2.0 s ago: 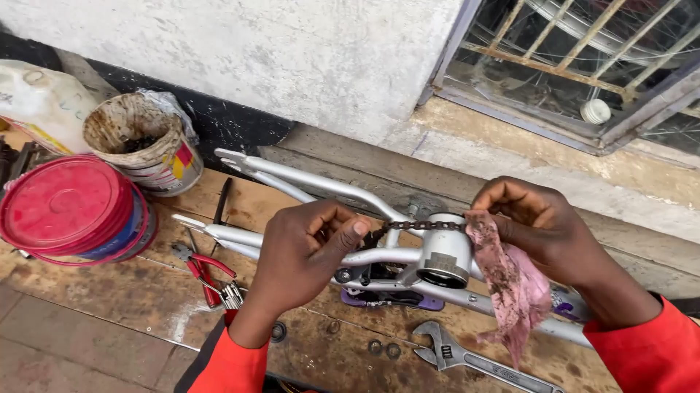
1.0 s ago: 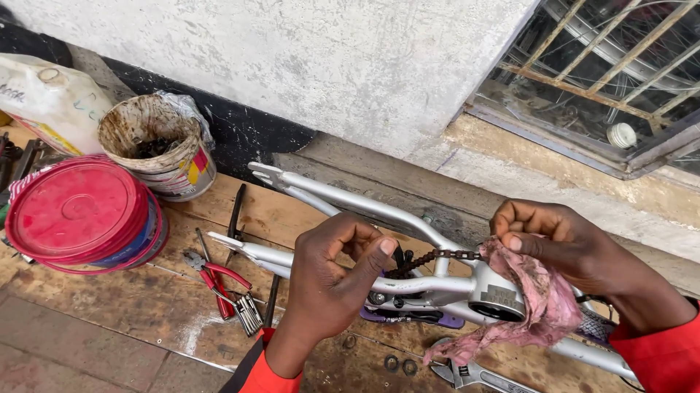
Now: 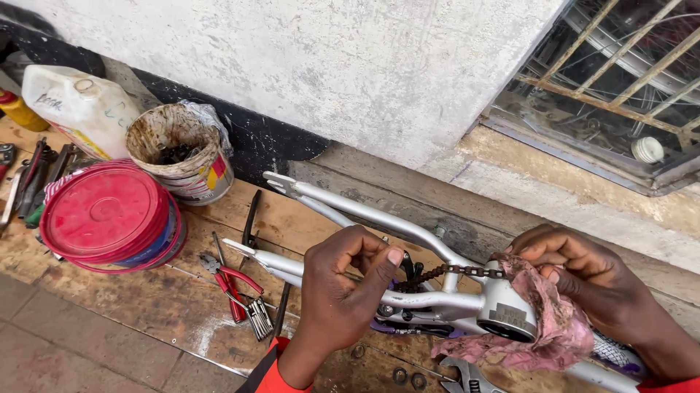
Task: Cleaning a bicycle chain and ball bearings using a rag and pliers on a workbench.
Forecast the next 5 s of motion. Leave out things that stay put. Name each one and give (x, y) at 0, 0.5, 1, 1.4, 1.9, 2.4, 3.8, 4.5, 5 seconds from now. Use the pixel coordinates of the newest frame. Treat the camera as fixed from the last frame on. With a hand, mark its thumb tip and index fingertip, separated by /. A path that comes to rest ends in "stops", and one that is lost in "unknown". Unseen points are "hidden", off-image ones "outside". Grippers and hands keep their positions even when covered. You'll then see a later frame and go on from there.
pink rag: (544, 320) (549, 326) (541, 322) (540, 318) (575, 305) outside outside outside outside
caged ball bearing ring: hidden hidden hidden hidden hidden (315, 316) (315, 316) (319, 320) outside
left hand: (399, 251)/(386, 272) (399, 253)/(385, 276) (422, 262)/(401, 282) (414, 266)/(397, 288) (356, 303)/(364, 300) outside (330, 367)/(326, 364) (317, 322)/(313, 308) outside
right hand: (550, 266)/(523, 257) (541, 262)/(513, 270) (503, 247)/(501, 239) (483, 251)/(466, 261) (622, 208)/(613, 202) outside outside outside outside

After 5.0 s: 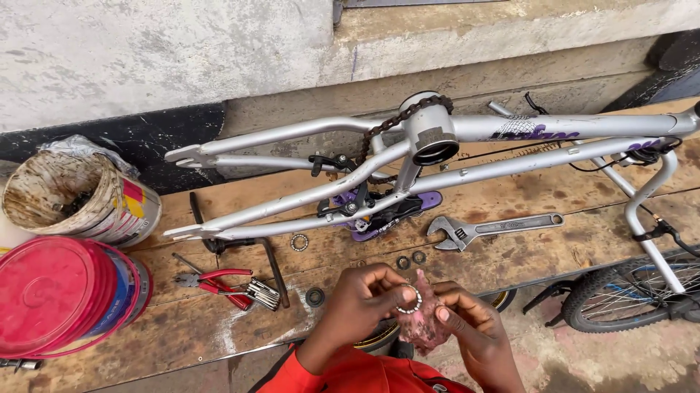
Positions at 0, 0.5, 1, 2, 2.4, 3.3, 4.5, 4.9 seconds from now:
pink rag: (422, 320) (412, 341) (395, 314) (379, 310) (421, 303) (382, 313) (406, 282) (402, 268)
caged ball bearing ring: (408, 299) (415, 303) (423, 297) (369, 276) (381, 276) hidden (433, 312) (416, 286)
left hand: (410, 290)/(407, 293) (383, 285)/(393, 308) (394, 303)/(400, 296) (350, 278)/(355, 256) (361, 286)/(365, 298) (406, 311)/(417, 314) (405, 286)/(411, 308) (398, 264)/(419, 254)
right hand: (441, 309)/(433, 314) (427, 299)/(427, 286) (437, 295)/(438, 283) (395, 330)/(411, 335) (493, 307)/(483, 297) (420, 292)/(403, 306) (431, 268)/(435, 274) (430, 303)/(434, 301)

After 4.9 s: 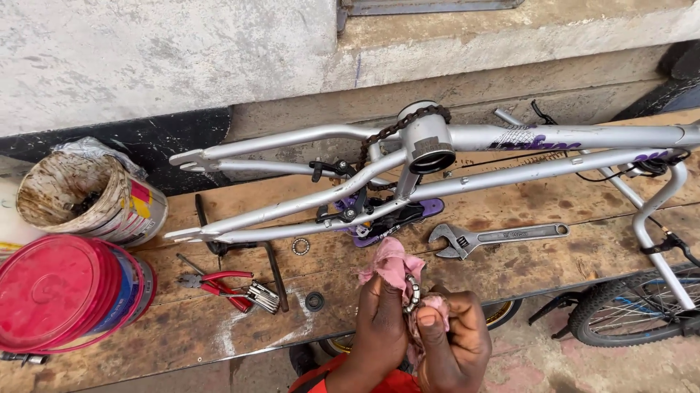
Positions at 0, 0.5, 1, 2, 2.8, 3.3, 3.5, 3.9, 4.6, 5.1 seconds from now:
pink rag: (399, 275) (399, 279) (409, 287) (402, 268) (400, 290) (398, 287) (404, 299) (398, 286) (409, 313) (393, 308)
caged ball bearing ring: (411, 294) (414, 312) (429, 322) hidden hidden (405, 301) (411, 316) (406, 300) (405, 305) (407, 320)
left hand: (395, 271)/(418, 261) (397, 285)/(404, 302) (412, 295)/(423, 314) (405, 276)/(412, 304) (390, 275)/(419, 282) (386, 275)/(412, 297) (392, 282)/(425, 280) (383, 278)/(400, 265) (380, 277)/(402, 269) (380, 307)/(389, 333)
right hand: (425, 312)/(430, 309) (422, 305)/(428, 312) (429, 277)/(434, 284) (426, 273)/(429, 306) (421, 290)/(417, 319) (420, 313)/(421, 342) (427, 296)/(429, 330) (416, 317)/(412, 340) (434, 331)/(416, 330) (425, 325)/(408, 312)

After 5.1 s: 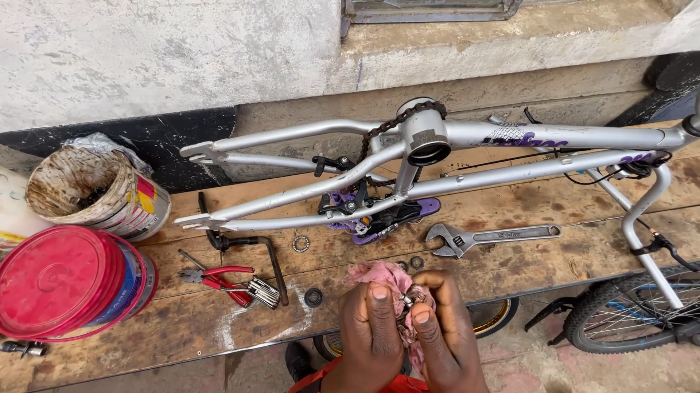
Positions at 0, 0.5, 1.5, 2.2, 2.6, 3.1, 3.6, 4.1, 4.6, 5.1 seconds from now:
pink rag: (394, 293) (392, 309) (398, 303) (399, 282) (405, 294) (397, 303) (397, 275) (405, 307) (380, 272) (391, 298)
caged ball bearing ring: (407, 303) (410, 308) (416, 317) (406, 306) (399, 299) (405, 304) (396, 297) (387, 290) (387, 294) (388, 298)
left hand: (382, 291)/(389, 317) (409, 328)/(412, 301) (394, 312)/(396, 314) (392, 284)/(390, 307) (370, 270)/(404, 281) (382, 284)/(386, 309) (383, 282)/(389, 306) (362, 269)/(369, 303) (379, 275)/(386, 297) (371, 273)/(383, 299)
right hand: (424, 306)/(408, 297) (425, 298)/(412, 284) (417, 301)/(410, 307) (409, 302)/(412, 294) (410, 304)/(417, 313) (412, 275)/(411, 293) (416, 287)/(415, 308) (422, 298)/(418, 310) (399, 293)/(403, 318) (399, 306)/(401, 321)

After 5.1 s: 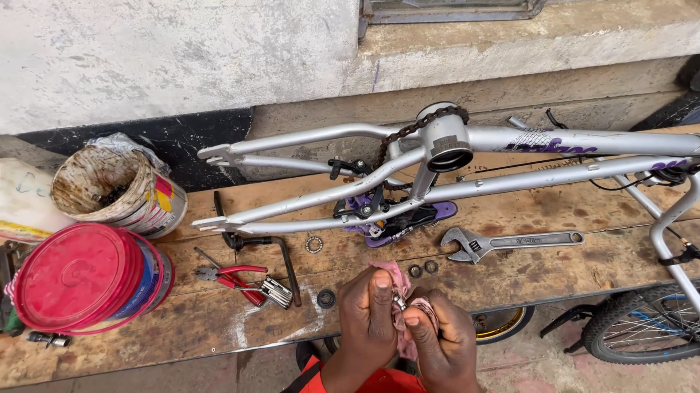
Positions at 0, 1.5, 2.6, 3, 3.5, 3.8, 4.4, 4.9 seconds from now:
pink rag: (402, 302) (414, 313) (406, 294) (411, 304) (406, 300) (406, 289) (396, 301) (402, 301)
caged ball bearing ring: (399, 302) (386, 303) (408, 309) (398, 297) (387, 289) (400, 301) (401, 294) (384, 285)
left hand: (382, 277)/(395, 303) (362, 263)/(370, 305) (400, 278)/(408, 291) (379, 252)/(402, 280) (363, 253)/(372, 297) (383, 261)/(390, 301) (353, 250)/(392, 265) (371, 275)/(356, 266)
right hand: (411, 311)/(412, 325) (422, 313)/(423, 314) (418, 293)/(411, 304) (414, 306)/(409, 305) (423, 302)/(424, 319) (410, 300)/(408, 305) (414, 306)/(408, 310) (419, 296)/(418, 309)

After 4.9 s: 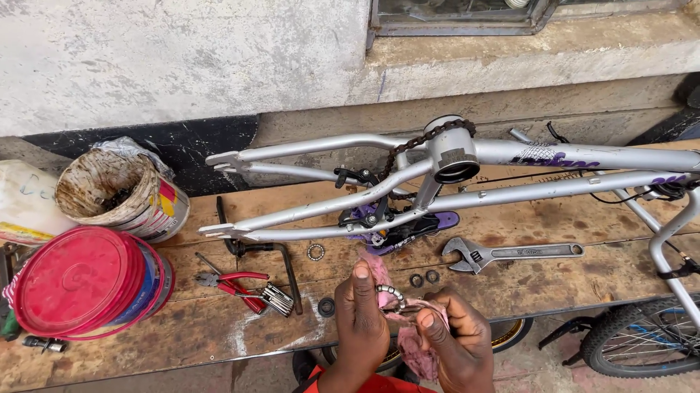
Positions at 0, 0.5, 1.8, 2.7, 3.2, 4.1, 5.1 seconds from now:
pink rag: (407, 317) (411, 317) (373, 323) (384, 282) (397, 285) (434, 304) (411, 310)
caged ball bearing ring: (388, 299) (398, 305) (373, 300) (388, 272) (385, 269) hidden hidden
left hand: (375, 289)/(360, 280) (377, 287)/(380, 295) (349, 272)/(353, 303) (350, 232)/(359, 268) (363, 255)/(375, 275) (422, 292)/(421, 291) (383, 303)/(378, 304)
right hand: (424, 313)/(423, 325) (423, 319)/(421, 318) (394, 280)/(392, 303) (406, 276)/(395, 276) (414, 279)/(424, 297) (440, 292)/(428, 285) (416, 308)/(413, 306)

